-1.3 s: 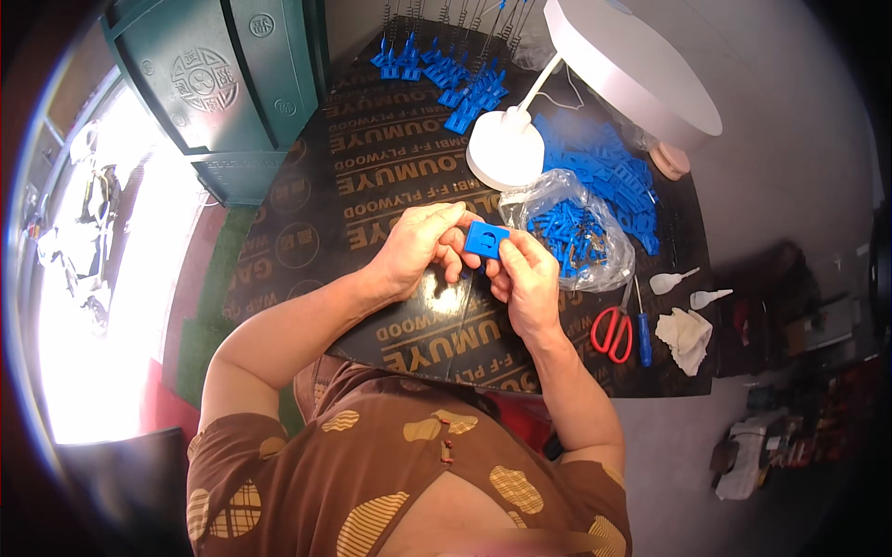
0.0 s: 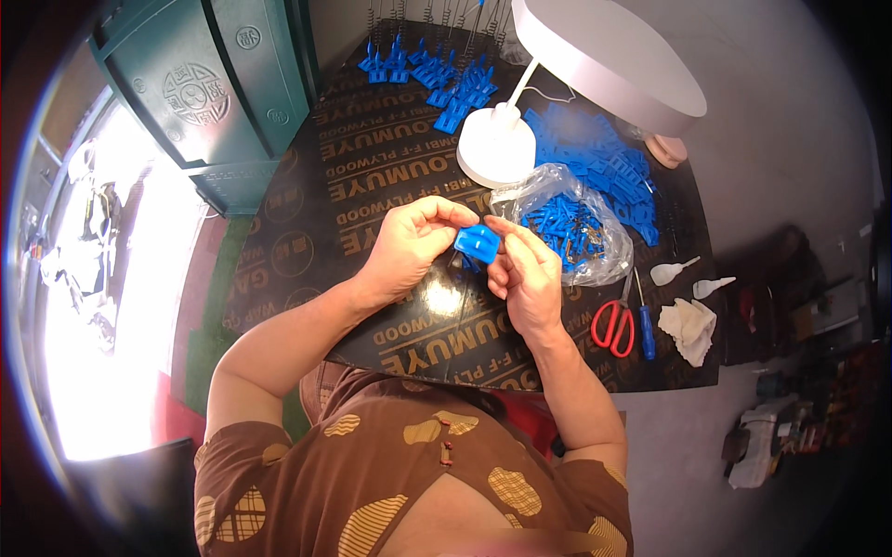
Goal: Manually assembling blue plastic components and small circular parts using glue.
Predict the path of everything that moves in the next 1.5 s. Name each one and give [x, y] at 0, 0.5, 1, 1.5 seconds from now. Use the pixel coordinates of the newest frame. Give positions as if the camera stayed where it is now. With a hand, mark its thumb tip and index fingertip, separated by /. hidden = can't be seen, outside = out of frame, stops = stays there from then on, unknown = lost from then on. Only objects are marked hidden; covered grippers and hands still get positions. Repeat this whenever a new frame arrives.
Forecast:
left hand: [456, 231]/[470, 218] [456, 223]/[467, 213] [453, 225]/[468, 225] [454, 250]/[496, 235]

